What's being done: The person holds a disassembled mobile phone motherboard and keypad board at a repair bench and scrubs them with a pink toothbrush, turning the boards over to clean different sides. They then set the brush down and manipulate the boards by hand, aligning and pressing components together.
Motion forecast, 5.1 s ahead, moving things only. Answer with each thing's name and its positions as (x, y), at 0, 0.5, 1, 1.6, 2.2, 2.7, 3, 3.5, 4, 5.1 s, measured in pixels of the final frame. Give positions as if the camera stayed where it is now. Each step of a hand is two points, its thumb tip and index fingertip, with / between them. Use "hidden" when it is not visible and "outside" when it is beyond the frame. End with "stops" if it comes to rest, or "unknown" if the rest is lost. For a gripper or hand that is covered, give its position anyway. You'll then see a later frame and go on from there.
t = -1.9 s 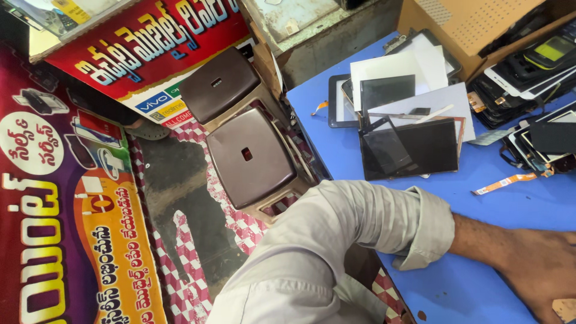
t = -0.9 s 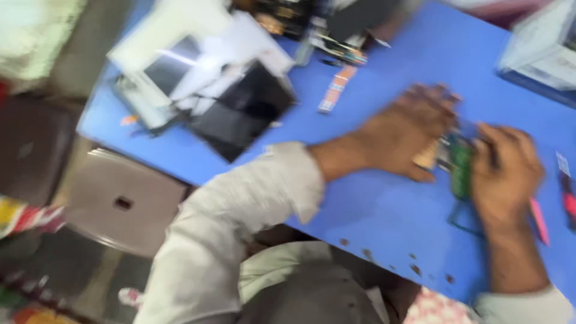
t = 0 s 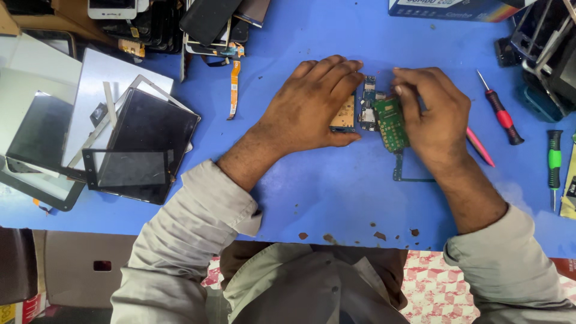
teal circuit board with white keypad: (345, 104) (345, 104) (345, 104) (342, 99) (337, 98) (356, 94) (367, 102) (376, 120) (379, 124) (378, 108)
pink toothbrush: (475, 141) (475, 141) (475, 141) (437, 83) (457, 64) (427, 78) (389, 101) (415, 93) (391, 122) (377, 131)
left hand: (353, 138)/(360, 76) (352, 143)/(358, 75) (351, 117)/(337, 62) (340, 128)/(331, 67) (338, 95)/(328, 59) (344, 88)/(358, 61) (356, 100)/(375, 65) (363, 117)/(385, 85) (361, 131)/(371, 107) (351, 123)/(371, 83)
right hand: (401, 84)/(399, 74) (403, 81)/(401, 76) (478, 55)/(470, 50) (426, 86)/(433, 76) (456, 60)/(466, 49) (422, 76)/(427, 54) (397, 98)/(401, 101) (410, 92)/(411, 106) (382, 125)/(389, 120) (379, 123)/(386, 122)

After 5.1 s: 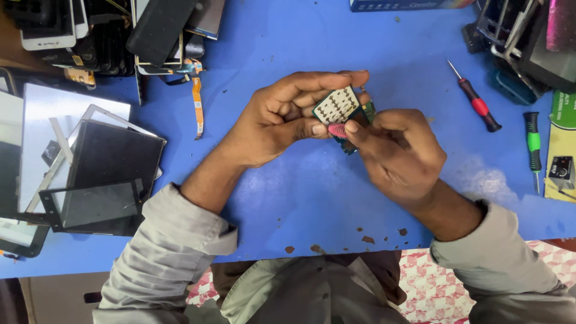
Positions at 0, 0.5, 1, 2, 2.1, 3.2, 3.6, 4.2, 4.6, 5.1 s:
teal circuit board with white keypad: (344, 117) (346, 117) (350, 133) (343, 121) (342, 115) (345, 84) (341, 35) outside (317, 55) (299, 61)
pink toothbrush: (351, 134) (357, 123) (373, 108) (350, 129) (369, 114) (409, 99) (397, 94) (382, 87) (371, 82) (362, 108)
left hand: (324, 129)/(338, 86) (329, 129)/(345, 85) (336, 138)/(357, 87) (325, 126)/(342, 91) (321, 121)/(334, 93) (323, 94)/(324, 60) (375, 54)/(386, 29) (352, 36)/(357, 23) (326, 87)/(340, 76) (303, 87)/(322, 88)
right hand: (353, 125)/(360, 124) (361, 121)/(359, 118) (369, 114)/(373, 117) (359, 122)/(360, 119) (372, 116)/(370, 108) (380, 109)/(392, 85) unknown

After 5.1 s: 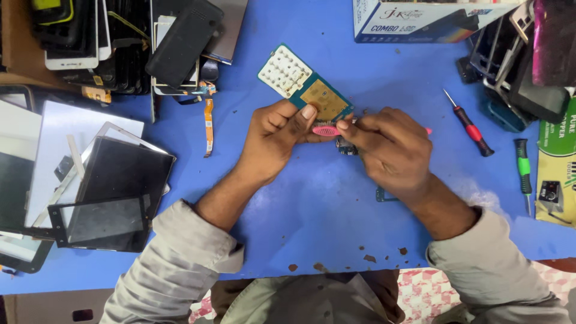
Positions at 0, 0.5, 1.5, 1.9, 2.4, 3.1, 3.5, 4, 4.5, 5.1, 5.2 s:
teal circuit board with white keypad: (305, 85) (304, 86) (267, 89) (280, 91) (306, 86) (308, 87) (296, 78) (315, 95) (309, 94) (265, 98) (262, 96)
pink toothbrush: (364, 131) (366, 127) (361, 118) (364, 123) (368, 127) (375, 120) (379, 119) (374, 127) (371, 130) (342, 127) (356, 112)
left hand: (309, 110)/(326, 111) (310, 110)/(325, 114) (281, 115)/(281, 135) (293, 116)/(286, 139) (313, 111)/(323, 113) (315, 111)/(328, 112) (306, 100)/(320, 105) (321, 115)/(332, 119) (317, 116)/(324, 125) (272, 113)/(280, 124) (268, 112)/(275, 126)
right hand: (366, 133)/(359, 123) (370, 129)/(361, 123) (345, 132)/(350, 125) (355, 129)/(355, 119) (370, 119)/(370, 117) (366, 119)/(367, 120) (361, 122)/(374, 119) (351, 129)/(369, 125) (350, 128)/(365, 129) (328, 131)/(335, 128) (329, 127)/(339, 124)

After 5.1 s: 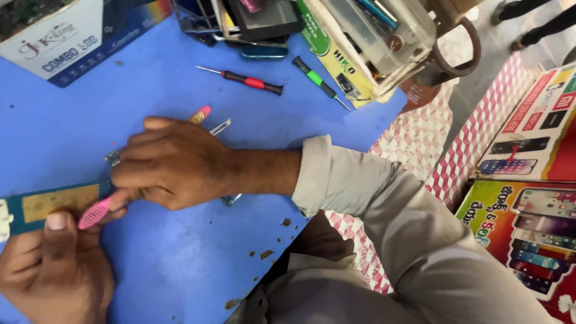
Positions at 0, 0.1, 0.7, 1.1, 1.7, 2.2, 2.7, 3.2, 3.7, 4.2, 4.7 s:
teal circuit board with white keypad: (27, 212) (23, 212) (61, 180) (81, 162) (110, 151) (131, 156) (127, 162) (132, 160) (125, 162) (123, 163) (128, 144)
pink toothbrush: (144, 168) (140, 147) (165, 147) (172, 148) (165, 134) (163, 130) (159, 137) (162, 130) (156, 150) (159, 120) (169, 76)
left hand: (56, 218)/(81, 217) (53, 219)/(79, 222) (100, 194)/(124, 191) (113, 181)/(133, 169) (130, 176)/(150, 164) (126, 182)/(142, 178) (146, 185)/(119, 156) (151, 185)/(121, 161) (146, 190)/(118, 172) (138, 192)/(122, 161) (123, 161)/(136, 138)
right hand: (135, 183)/(135, 178) (128, 181)/(131, 173) (148, 171)/(155, 162) (154, 156)/(174, 145) (148, 149)/(174, 134) (149, 141)/(175, 132) (149, 134)/(165, 131) (151, 135)/(165, 130) (142, 147)/(159, 141) (149, 129)/(169, 126) (183, 86)/(192, 91)

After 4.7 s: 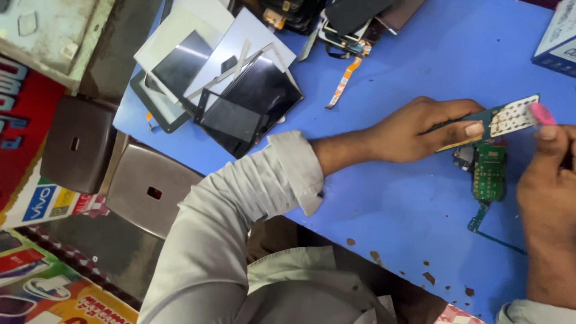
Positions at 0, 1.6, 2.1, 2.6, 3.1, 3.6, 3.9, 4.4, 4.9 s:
teal circuit board with white keypad: (489, 124) hidden hidden (522, 99) (480, 114) (481, 130) (479, 133) (472, 124) (470, 132)
pink toothbrush: (549, 124) hidden hidden hidden (520, 126) (492, 138) (547, 129) (485, 131) (555, 118)

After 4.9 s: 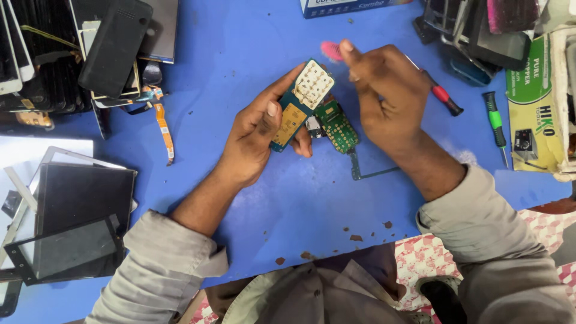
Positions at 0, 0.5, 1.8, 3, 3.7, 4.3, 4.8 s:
pink toothbrush: (347, 57) (308, 99) (342, 79) (325, 101) (314, 111) (321, 96) (328, 101)
left hand: (271, 105)/(301, 71) (266, 103)/(297, 67) (267, 99)/(312, 71) (280, 103)/(313, 74) (274, 102)/(308, 67) (260, 97)/(299, 64) (266, 114)/(295, 72)
right hand: (356, 77)/(333, 55) (342, 99)/(312, 89) (345, 92)/(324, 81) (340, 98)/(333, 98) (337, 106)/(320, 97) (326, 95)/(325, 94) (329, 103)/(318, 98)

